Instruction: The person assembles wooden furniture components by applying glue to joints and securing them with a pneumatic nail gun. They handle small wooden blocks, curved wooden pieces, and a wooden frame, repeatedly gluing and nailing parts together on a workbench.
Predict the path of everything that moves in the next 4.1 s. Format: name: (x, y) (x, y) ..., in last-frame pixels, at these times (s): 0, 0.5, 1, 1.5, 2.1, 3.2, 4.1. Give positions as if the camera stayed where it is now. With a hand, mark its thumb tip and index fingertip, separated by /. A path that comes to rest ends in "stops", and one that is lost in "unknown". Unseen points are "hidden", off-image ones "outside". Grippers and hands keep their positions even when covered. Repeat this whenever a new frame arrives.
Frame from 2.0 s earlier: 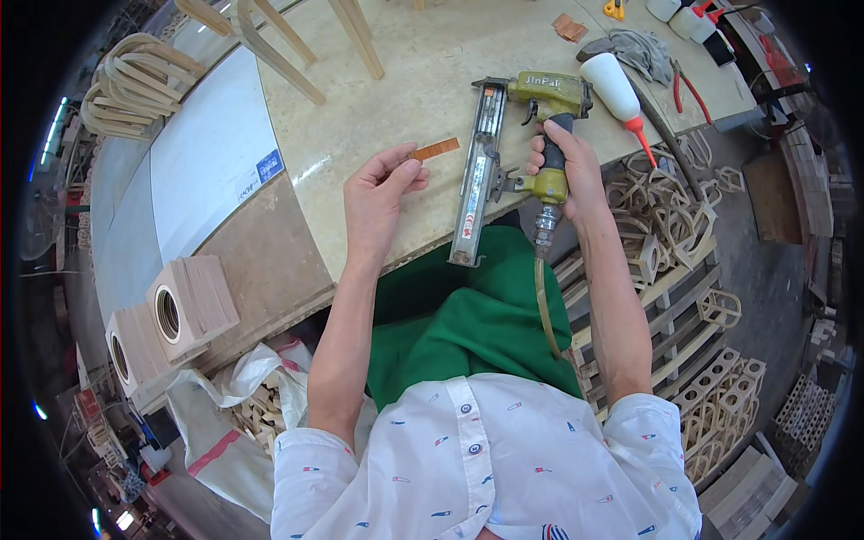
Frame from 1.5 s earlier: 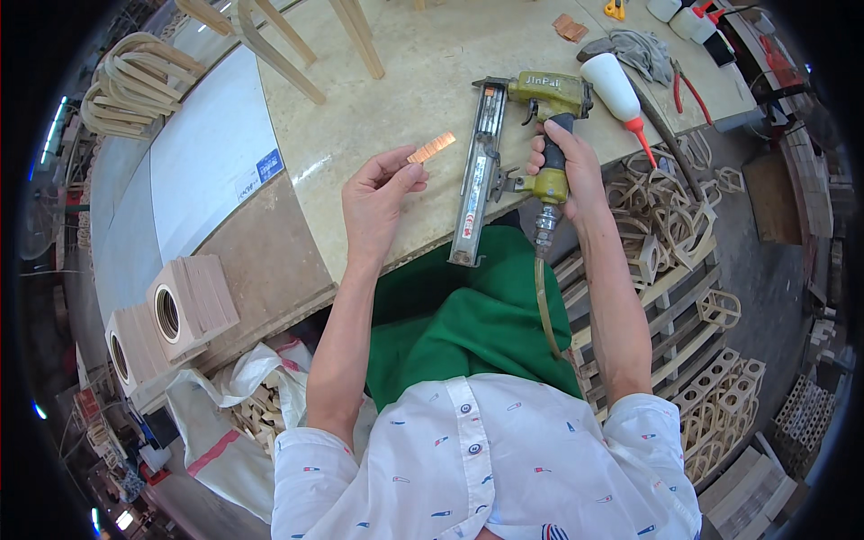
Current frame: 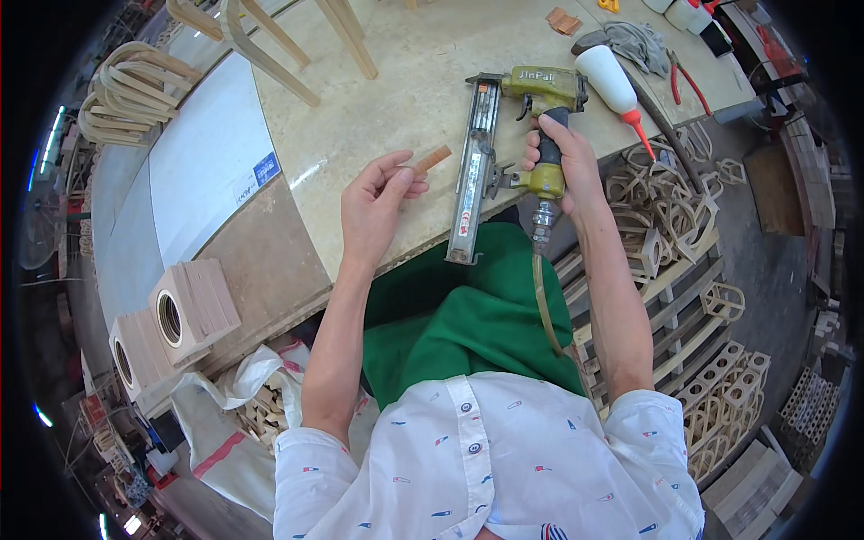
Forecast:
copper-colored strip of nails: (431, 161) (439, 167) (453, 200) (443, 203) (442, 198) (467, 97) hidden
left hand: (406, 172)/(409, 155) (415, 180)/(418, 166) (421, 208)/(429, 201) (415, 211)/(411, 214) (417, 207)/(409, 211) (450, 113)/(448, 104) (464, 120)/(461, 113)

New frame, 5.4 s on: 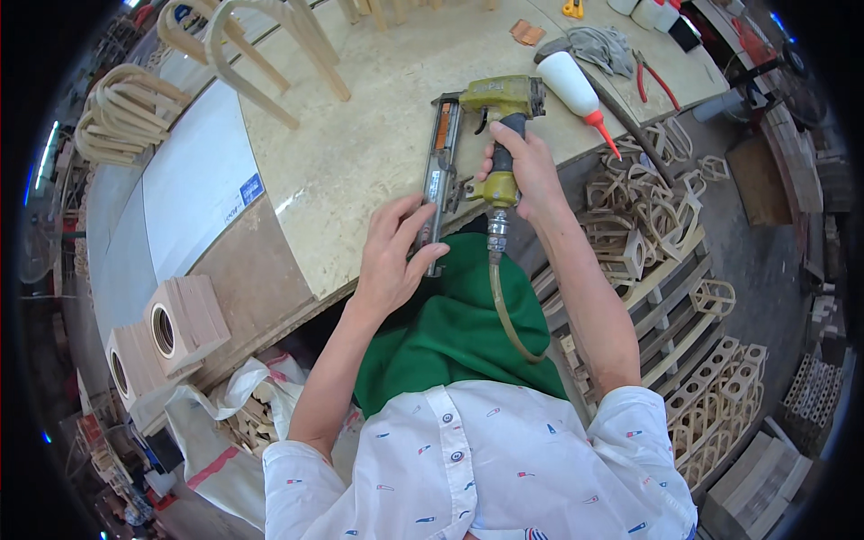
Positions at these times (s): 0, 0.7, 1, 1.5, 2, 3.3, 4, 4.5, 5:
left hand: (442, 251)/(431, 208) (461, 262)/(444, 209) (445, 188)/(435, 155) (455, 154)/(441, 124) (441, 137)/(441, 118) (429, 133)/(437, 120) (435, 133)/(437, 119) stops
right hand: (496, 124)/(494, 138) (498, 125)/(497, 138) (499, 125)/(498, 137) (496, 126)/(495, 139) (465, 232)/(475, 153) (458, 270)/(452, 209) (458, 278)/(452, 265) stops

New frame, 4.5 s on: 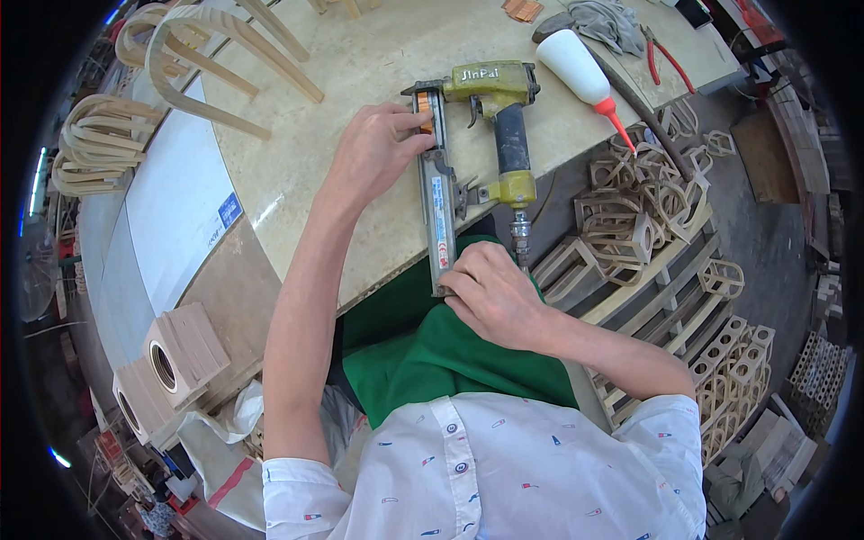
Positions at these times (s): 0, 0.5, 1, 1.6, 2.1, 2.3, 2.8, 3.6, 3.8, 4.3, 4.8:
right hand: (456, 298)/(451, 287) (456, 298)/(454, 286) (454, 298)/(453, 284) (452, 300)/(453, 285) (454, 300)/(454, 286) (457, 299)/(455, 287) (454, 295)/(454, 284) (455, 299)/(454, 286) (456, 300)/(456, 285) (503, 147)/(524, 130) (501, 146)/(502, 144)

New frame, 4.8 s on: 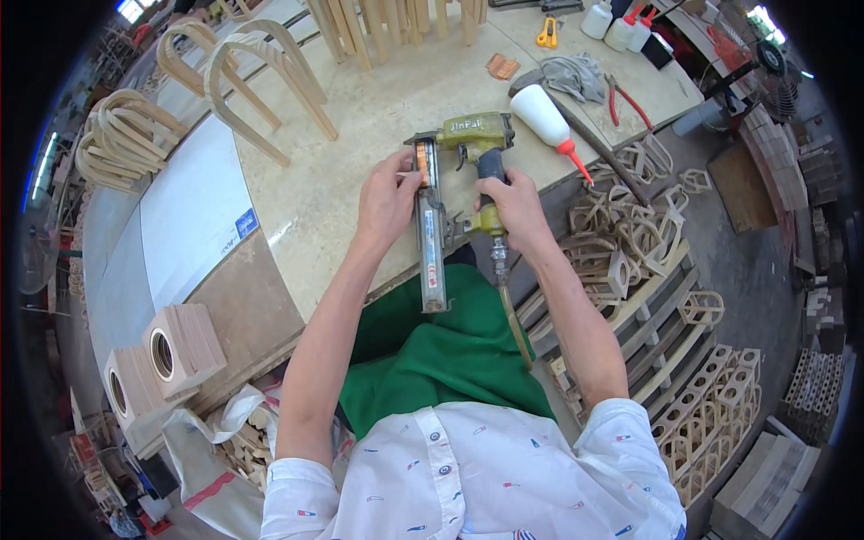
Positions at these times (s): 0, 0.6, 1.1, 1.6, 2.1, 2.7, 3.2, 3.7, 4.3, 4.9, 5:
green pneumatic nail gun: (487, 165) (497, 153) (527, 117) (527, 57) (525, 59) (596, 142) (622, 199) (567, 178) (467, 200) (460, 220) (460, 223)
copper-colored strip of nails: (423, 163) (422, 160) (466, 138) (472, 133) (478, 129) (478, 129) (481, 99) (482, 85) stops
left hand: (417, 174)/(411, 152) (410, 131)/(412, 118) (457, 119)/(461, 109) (489, 65)/(495, 54) (490, 66)/(495, 54) (487, 105)/(493, 83) (467, 112)/(471, 92) (456, 258)/(451, 210) (425, 318)/(412, 318) (423, 309)/(407, 308) (423, 310)/(406, 304)
right hand: (480, 183)/(482, 182) (489, 179)/(492, 172) (519, 143)/(527, 131) (519, 74)/(537, 57) (518, 71)/(534, 52) (590, 152)/(587, 150) (616, 212)/(612, 204) (559, 190)/(558, 189) (463, 209)/(460, 212) (457, 235)/(457, 234) (456, 237)/(456, 238)

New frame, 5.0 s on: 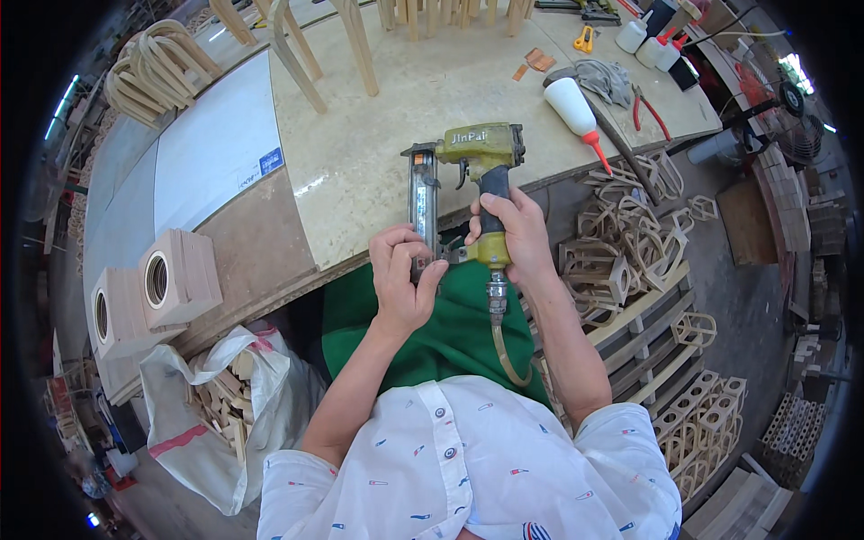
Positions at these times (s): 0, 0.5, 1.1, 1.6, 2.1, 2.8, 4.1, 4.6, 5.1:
green pneumatic nail gun: (490, 182) (488, 197) (507, 115) (509, 114) (512, 114) (572, 125) (505, 109) (502, 105) (403, 174)
left hand: (441, 260)/(425, 253) (440, 258)/(424, 221) (327, 307)/(324, 302) (337, 324)/(335, 332) (302, 309)/(299, 299) (439, 81)/(424, 56) (368, 318)/(368, 313) (256, 312)/(247, 301) (239, 398)/(226, 391)
right hand: (485, 195)/(483, 198) (484, 205)/(478, 213) (525, 114)/(519, 126) (520, 133)/(527, 113) (528, 135)/(533, 121) (570, 161)/(573, 132) (516, 129)/(511, 117) (525, 122)/(531, 101) (350, 253)/(330, 236)

